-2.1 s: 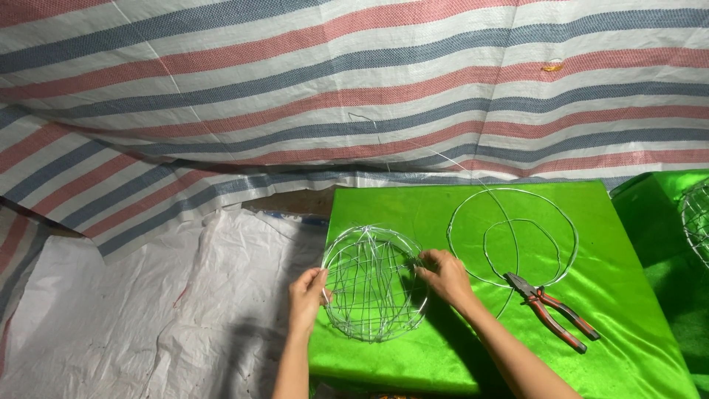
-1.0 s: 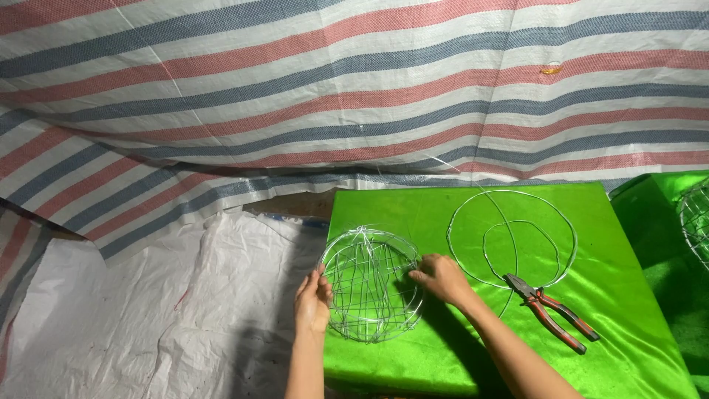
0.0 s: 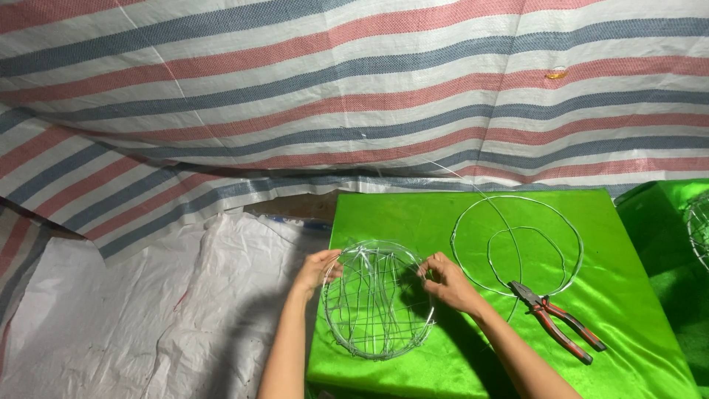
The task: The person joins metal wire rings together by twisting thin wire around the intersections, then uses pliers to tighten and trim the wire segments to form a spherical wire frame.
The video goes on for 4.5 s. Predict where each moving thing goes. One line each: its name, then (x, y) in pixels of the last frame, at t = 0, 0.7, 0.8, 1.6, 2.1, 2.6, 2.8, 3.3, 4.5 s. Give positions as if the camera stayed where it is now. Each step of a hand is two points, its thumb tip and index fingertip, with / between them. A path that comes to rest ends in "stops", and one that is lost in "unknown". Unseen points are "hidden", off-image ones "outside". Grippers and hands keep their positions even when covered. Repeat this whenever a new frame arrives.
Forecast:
round wire cage frame: (379, 299) (374, 283) (373, 282) (373, 275) (373, 275) (378, 269) (377, 268) (389, 273) (398, 287)
left hand: (334, 255)/(337, 250) (311, 286)/(321, 294) (319, 293)/(326, 298) (322, 287)/(328, 288) (324, 291)/(331, 292) (344, 303)/(332, 285) (364, 318)/(329, 287) (353, 314)/(346, 291) (332, 281)/(348, 289)
right hand: (424, 284)/(424, 279) (421, 261)/(414, 268) (421, 261)/(414, 267) (425, 256)/(419, 248) (388, 330)/(392, 331) (398, 320)/(380, 325) (398, 318)/(384, 322) (401, 325)/(376, 311) (426, 330)/(399, 317)

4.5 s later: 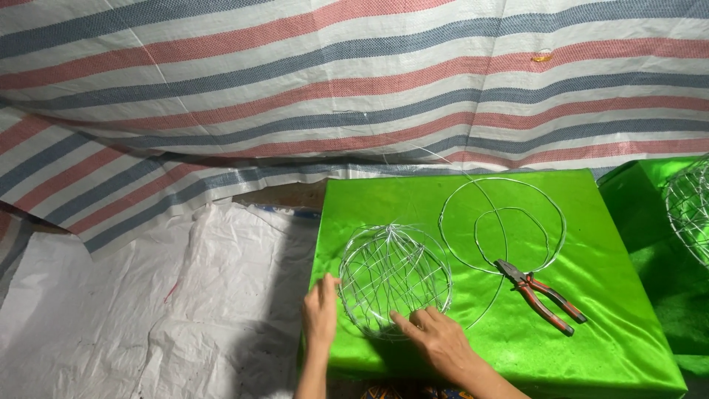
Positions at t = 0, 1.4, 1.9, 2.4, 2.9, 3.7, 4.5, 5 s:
round wire cage frame: (395, 280) (389, 285) (391, 288) (393, 283) (392, 287) (400, 309) stops
left hand: (329, 277)/(344, 284) (342, 264)/(351, 265) (342, 266)/(349, 270) (338, 266)/(346, 271) (342, 255)/(343, 245) (364, 251)/(367, 251) (365, 257)/(371, 260) (363, 254)/(365, 255)
right hand: (423, 323)/(397, 311) (429, 276)/(427, 270) (433, 275)/(433, 272) (431, 278)/(427, 267) (430, 276)/(427, 268) (435, 283)/(433, 277) (433, 282)/(430, 275) (431, 275)/(429, 271)

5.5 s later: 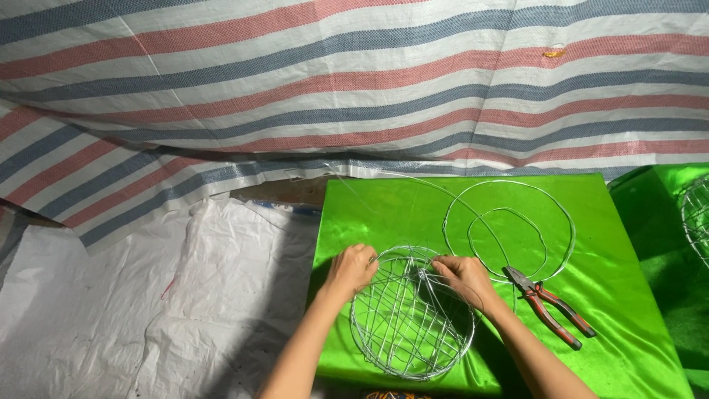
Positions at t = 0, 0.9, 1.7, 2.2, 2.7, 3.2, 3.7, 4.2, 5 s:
round wire cage frame: (412, 311) (412, 304) (407, 293) (404, 292) (403, 290) (404, 285) (401, 287) (400, 284) (395, 282)
left hand: (377, 264)/(372, 262) (363, 247)/(369, 244) (352, 305)/(353, 293) (347, 305)/(338, 294) (356, 303)/(355, 304) (354, 299)/(350, 288) (350, 299)/(355, 304) (364, 313)/(361, 303) (381, 339)/(343, 282)
right hand: (433, 267)/(428, 265) (440, 251)/(440, 265) (442, 245)/(436, 259) (442, 246)/(436, 256) (440, 245)/(432, 256) (441, 247)/(434, 251) (443, 248)/(432, 254) (441, 251)/(432, 252) (441, 264)/(432, 246)

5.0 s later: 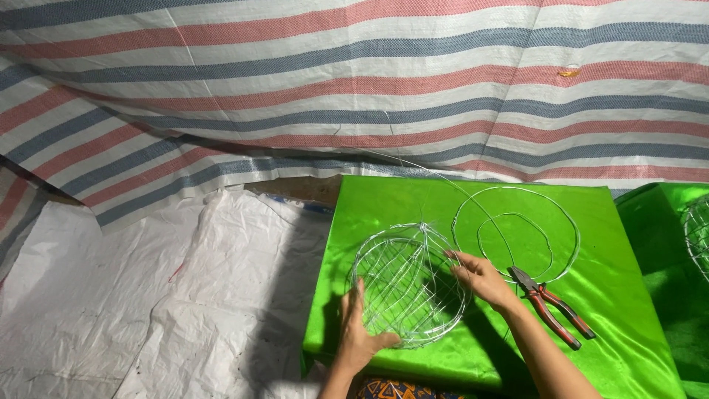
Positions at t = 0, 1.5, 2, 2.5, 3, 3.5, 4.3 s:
round wire cage frame: (409, 285) (413, 290) (412, 283) (413, 287) (414, 283) (418, 286) (422, 291)
left hand: (395, 337)/(358, 280) (357, 276)/(363, 274) (360, 270)/(360, 256) (358, 271)/(359, 258) (365, 265)/(364, 255) (376, 273)/(367, 258) (374, 271)/(369, 254)
right hand: (455, 271)/(446, 254) (459, 264)/(444, 258) (462, 262)/(449, 259) (462, 257)/(451, 256) (461, 256)/(452, 254) (466, 253)/(456, 255) (463, 269)/(460, 260)

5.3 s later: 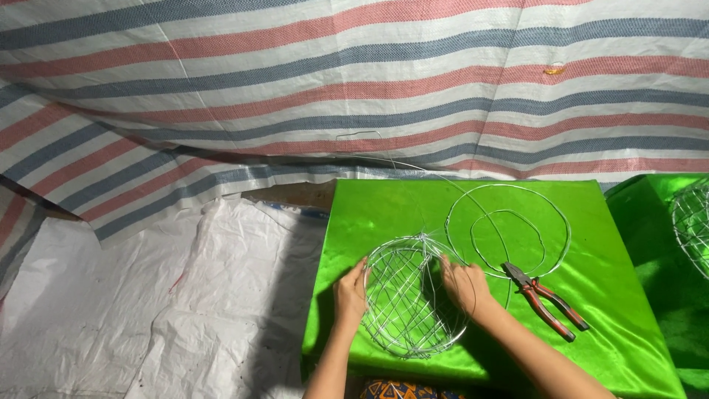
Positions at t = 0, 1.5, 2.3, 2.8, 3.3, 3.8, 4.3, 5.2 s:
round wire cage frame: (417, 296) (413, 291) (409, 287) (410, 285) (415, 285) stops
left hand: (367, 274)/(366, 261) (371, 316)/(369, 308) (375, 320)/(350, 301) (375, 318)/(354, 297) (378, 317)/(358, 296) (379, 314)/(357, 293) (381, 318)/(358, 294) (383, 322)/(360, 292)
right hand: (450, 270)/(445, 255) (460, 260)/(448, 261) (459, 267)/(450, 254) (462, 257)/(455, 254) (461, 318)/(458, 320) (431, 323)/(419, 315) (431, 326)/(430, 329) (452, 316)/(448, 317)

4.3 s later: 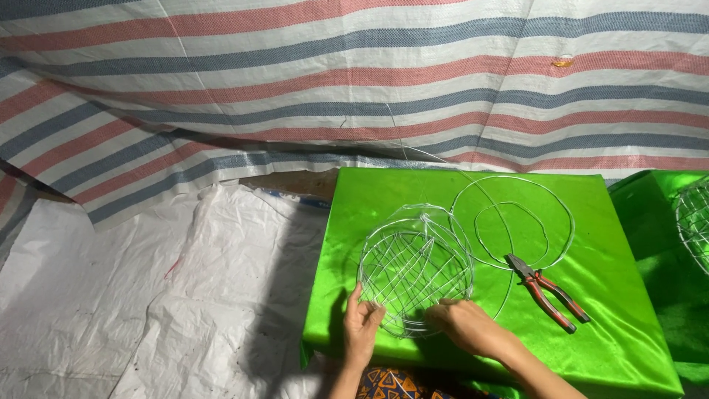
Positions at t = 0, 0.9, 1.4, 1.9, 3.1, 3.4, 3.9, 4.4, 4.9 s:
round wire cage frame: (417, 270) (418, 274) (422, 279) (414, 281) (417, 292) (417, 294) (417, 295) (423, 304) (425, 300)
left hand: (382, 310)/(359, 284) (383, 313)/(361, 283) (376, 301)/(366, 282) (360, 244)/(366, 234) (376, 254)/(373, 255) (366, 264)/(371, 267) (366, 264)/(371, 265) (379, 271)/(383, 266) (378, 286)/(373, 293)
right hand: (432, 319)/(431, 321) (453, 309)/(449, 310) (452, 321)/(446, 309) (469, 306)/(455, 307) (467, 299)/(466, 307) (471, 298)/(468, 306) (475, 295)/(472, 304) (474, 295)/(469, 290) (478, 297)/(479, 288)

